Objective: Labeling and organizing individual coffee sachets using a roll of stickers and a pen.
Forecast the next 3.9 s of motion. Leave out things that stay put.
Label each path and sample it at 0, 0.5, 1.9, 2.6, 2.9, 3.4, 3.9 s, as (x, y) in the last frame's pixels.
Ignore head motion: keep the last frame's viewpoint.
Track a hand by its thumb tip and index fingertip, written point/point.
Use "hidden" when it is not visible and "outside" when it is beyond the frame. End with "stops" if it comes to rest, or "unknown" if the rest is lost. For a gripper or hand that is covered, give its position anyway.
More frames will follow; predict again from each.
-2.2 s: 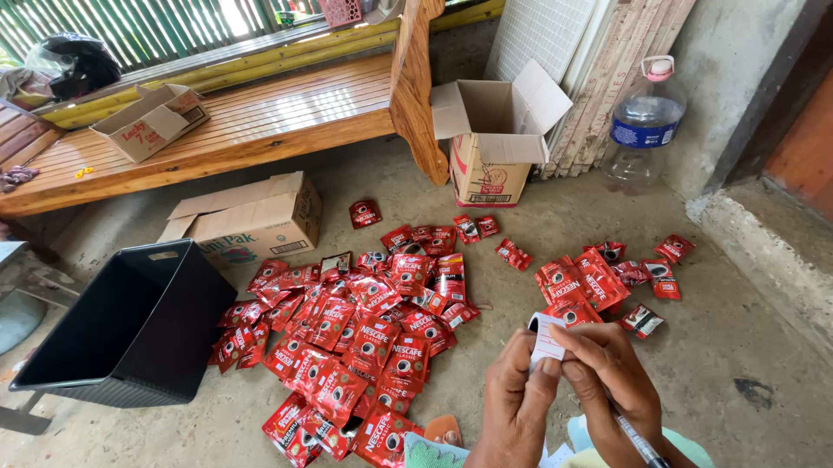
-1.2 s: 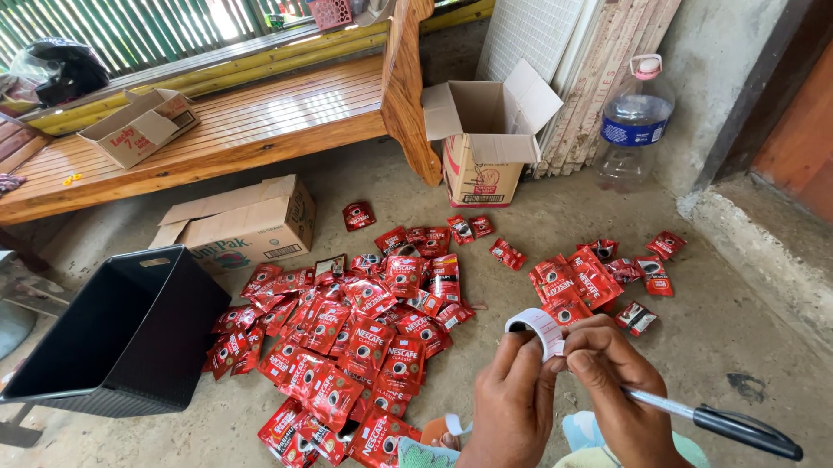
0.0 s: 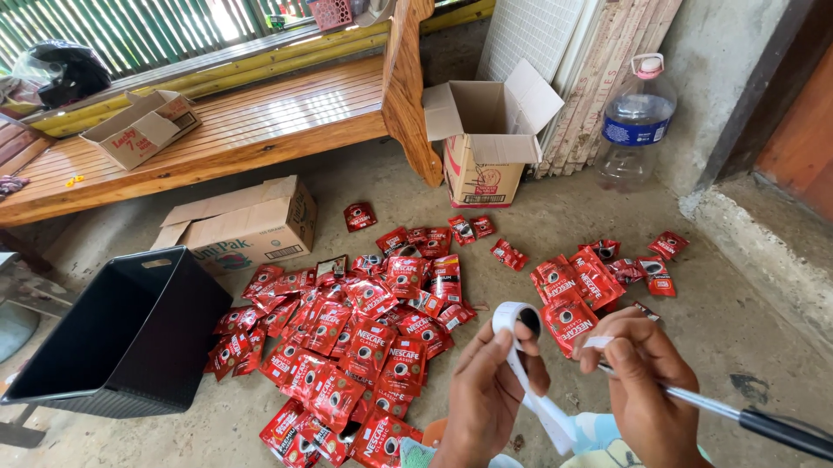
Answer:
roll of white price stickers: (515, 322) (509, 324) (514, 325) (516, 330) (515, 332) (510, 333) (550, 374)
ballpoint pen with black cap: (735, 415) (707, 410) (669, 400) (673, 427) (667, 427) (657, 431) (687, 406)
small white price sticker: (597, 342) (568, 353) (555, 349) (557, 356) (556, 352) (553, 355) hidden
left hand: (500, 334)/(521, 334) (517, 342)/(538, 335) (523, 345)/(538, 322) (534, 352)/(545, 342) (538, 355)/(542, 345) (540, 356)/(538, 341) (561, 414)/(574, 398)
right hand: (618, 344)/(602, 346) (586, 353)/(574, 355) (572, 349)/(561, 343) (576, 357)/(570, 354) (575, 355)/(568, 353) (564, 359)/(561, 353) (581, 370)/(545, 343)

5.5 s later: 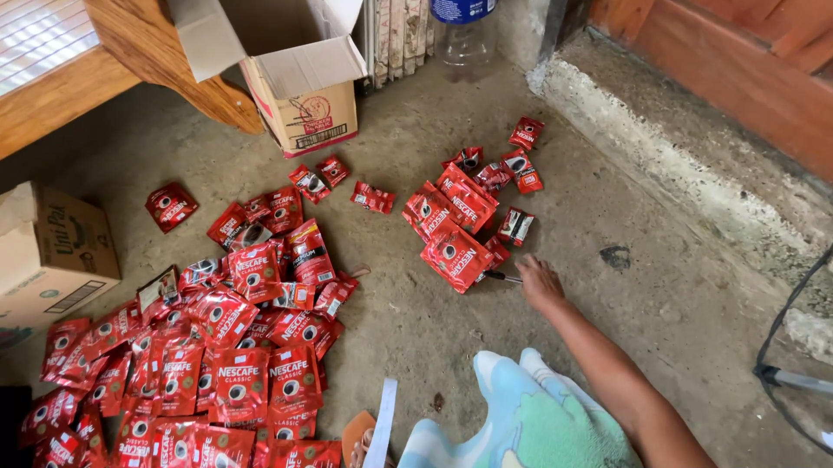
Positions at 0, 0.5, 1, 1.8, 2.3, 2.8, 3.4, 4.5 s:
roll of white price stickers: hidden hidden (403, 464) outside outside (361, 440) (371, 440) (338, 444)
ballpoint pen with black cap: (502, 277) (505, 282) (517, 263) (470, 306) (487, 324) (465, 329) (452, 334) (460, 339)
small red Nescafe sachet: (515, 227) (515, 227) (520, 239) (441, 444) (421, 434) (425, 405) (425, 405) (414, 421)
right hand: (527, 279)/(516, 261) (533, 269)/(524, 252) (533, 267)/(526, 241) (449, 359)/(436, 356) (437, 372)/(433, 365) (434, 375)/(420, 361) (428, 378)/(420, 374) (430, 384)/(425, 379)

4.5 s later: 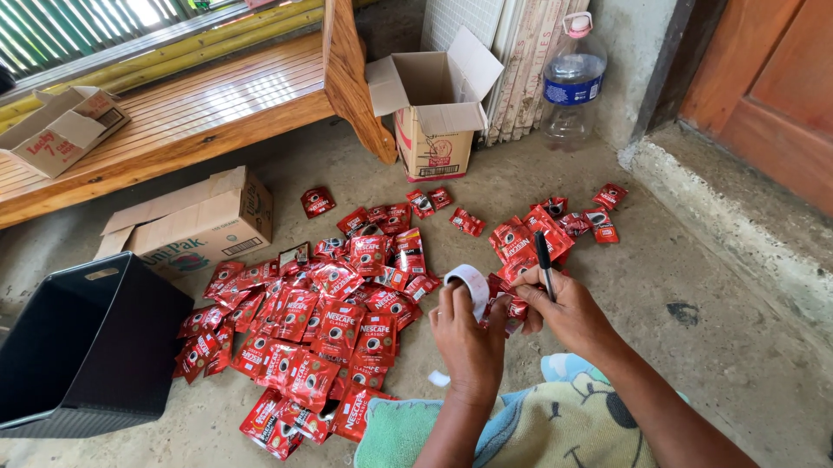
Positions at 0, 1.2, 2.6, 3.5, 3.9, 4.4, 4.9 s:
roll of white price stickers: (466, 290) (468, 294) (470, 292) (449, 294) (475, 301) (475, 298) (494, 297)
ballpoint pen with black cap: (545, 265) (518, 274) (525, 275) (616, 260) (610, 311) (602, 316) (620, 310)
small red Nescafe sachet: (506, 307) (507, 328) (508, 314) (498, 317) (530, 329) (527, 322) (540, 312)
small white price sticker: hidden hidden hidden (490, 300) (520, 309) (519, 307) (535, 300)
left hand: (501, 302)/(472, 289) (489, 301)/(486, 290) (492, 300)/(486, 291) (472, 297)/(467, 288) (500, 305)/(490, 296) (497, 301)/(491, 295) (516, 303)/(513, 291)
right hand: (520, 289)/(516, 291) (506, 307)/(510, 296) (515, 297)/(503, 279) (589, 253)/(556, 267) (552, 264)/(546, 259) (533, 292)/(536, 287) (548, 283)/(555, 281)

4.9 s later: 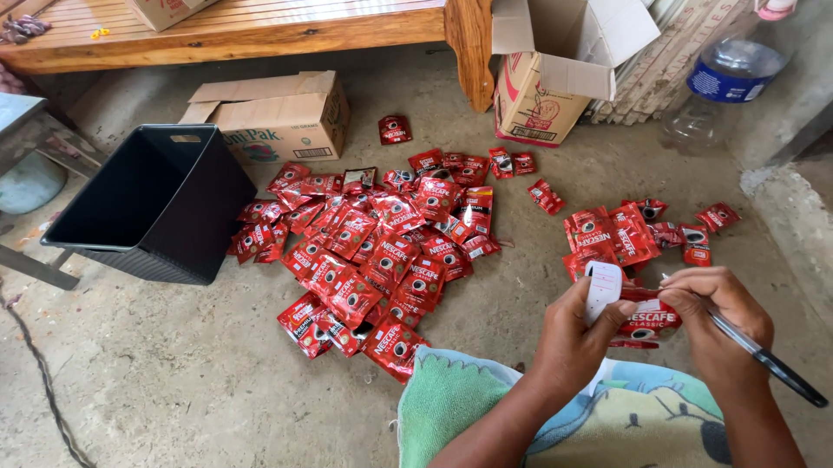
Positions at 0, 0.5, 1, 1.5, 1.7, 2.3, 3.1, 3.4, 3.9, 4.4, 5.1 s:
roll of white price stickers: (601, 289) (588, 288) (565, 287) (570, 289) (574, 289) (580, 297) (587, 298) (584, 298) (594, 299) (593, 293) (586, 292)
ballpoint pen with black cap: (752, 348) (774, 363) (709, 370) (719, 365) (726, 368) (756, 384) (751, 380) (782, 379) (779, 367) (759, 347) (752, 354)
small red Nescafe sachet: (643, 320) (635, 327) (611, 333) (614, 335) (618, 337) (626, 343) (632, 345) (630, 343) (636, 345) (633, 336) (626, 331)
small white price sticker: (647, 306) (632, 310) (612, 304) (615, 307) (619, 309) (624, 317) (633, 319) (631, 320) (641, 325) (637, 318) (629, 312)
left hand: (630, 303)/(627, 289) (615, 299)/(609, 292) (591, 295)/(587, 286) (596, 297)/(593, 284) (599, 298)/(597, 288) (607, 306)/(605, 295) (614, 307)/(612, 296) (611, 309)/(611, 298) (621, 312)/(618, 301) (619, 306)/(614, 301) (611, 302)/(608, 298)
right hand: (665, 292)/(674, 292) (757, 310)/(725, 316) (634, 305)/(645, 301) (639, 299)/(655, 301) (646, 303)/(662, 307) (646, 312)/(666, 323) (646, 308)/(667, 311) (651, 306)/(676, 325) (659, 306)/(685, 336) (650, 298)/(669, 320) (640, 292)/(673, 321)

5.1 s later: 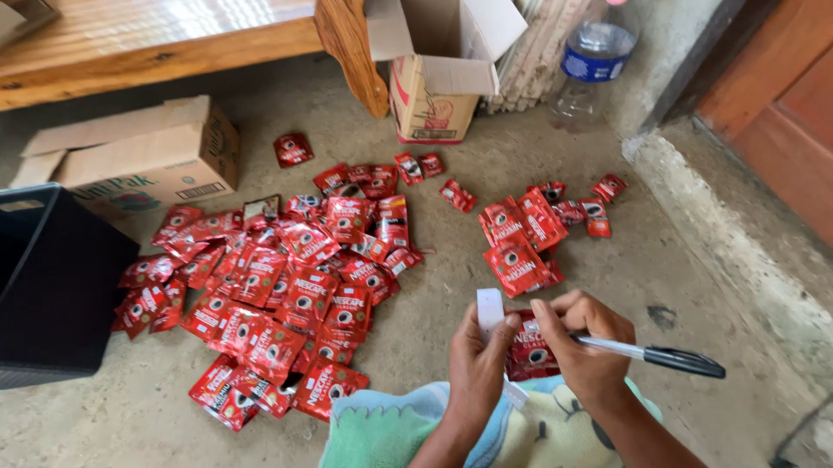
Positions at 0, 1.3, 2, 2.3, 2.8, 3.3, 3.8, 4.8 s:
roll of white price stickers: (489, 311) (481, 314) (482, 313) (481, 312) (484, 312) (484, 313) (486, 313) (434, 306)
ballpoint pen with black cap: (640, 352) (634, 349) (628, 353) (628, 349) (642, 353) (641, 353) (636, 354) (573, 341)
small red Nescafe sachet: (531, 347) (518, 350) (517, 352) (517, 351) (520, 349) (520, 350) (522, 351) (491, 331)
small white price sticker: (531, 326) (524, 330) (522, 331) (521, 330) (525, 330) (526, 330) (526, 331) (494, 317)
left hand: (513, 318)/(511, 312) (505, 321)/(506, 319) (506, 322)/(506, 318) (505, 322)/(505, 317) (507, 321)/(507, 316) (508, 320)/(508, 317) (510, 322)/(509, 317) (464, 310)/(462, 305)
right hand: (536, 306)/(569, 331) (533, 303)/(565, 332) (529, 304)/(559, 332) (529, 302)/(559, 331) (539, 302)/(569, 334) (541, 300)/(571, 333) (539, 301)/(567, 333) (511, 305)/(520, 297)

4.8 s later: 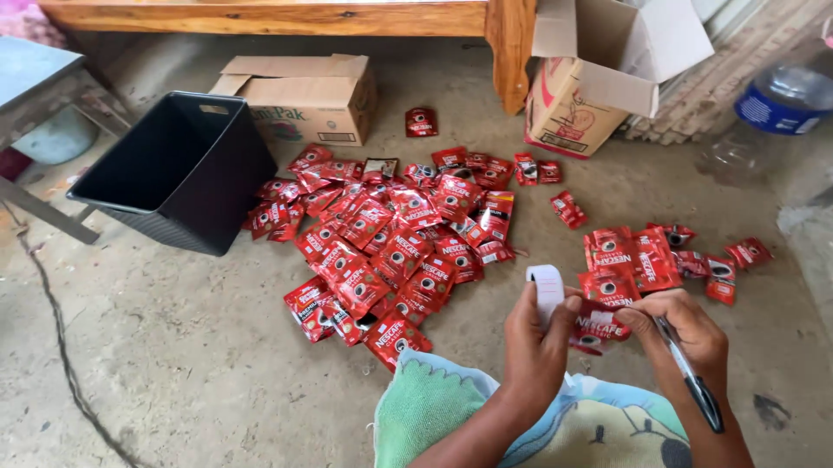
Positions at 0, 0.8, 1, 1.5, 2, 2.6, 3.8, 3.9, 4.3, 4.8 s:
roll of white price stickers: (545, 287) (670, 346) (678, 345) (640, 316) (669, 336) (632, 299) (611, 301) (609, 300) (613, 295) (617, 297)
ballpoint pen with black cap: (683, 368) (566, 264) (576, 264) (693, 290) (785, 396) (689, 414) (676, 412) (676, 409) (685, 408) (744, 433)
small red Nescafe sachet: (597, 328) (466, 230) (468, 222) hidden hidden hidden hidden hidden hidden hidden
left hand: (576, 299)/(573, 295) (686, 388)/(639, 389) (700, 388)/(649, 378) (653, 338)/(645, 337) (674, 360)/(683, 364) (639, 322)/(658, 319) (639, 321)/(640, 300) (635, 320)/(640, 298) (615, 312)/(631, 308) (630, 326)/(642, 315)
right hand: (621, 313)/(634, 307) (528, 261)/(519, 270) (531, 261)/(522, 273) (623, 270)/(608, 275) (693, 331)/(657, 324) (609, 353)/(613, 323) (611, 358)/(605, 329) (608, 356)/(603, 332) (607, 359)/(605, 333) (652, 361)/(654, 349)

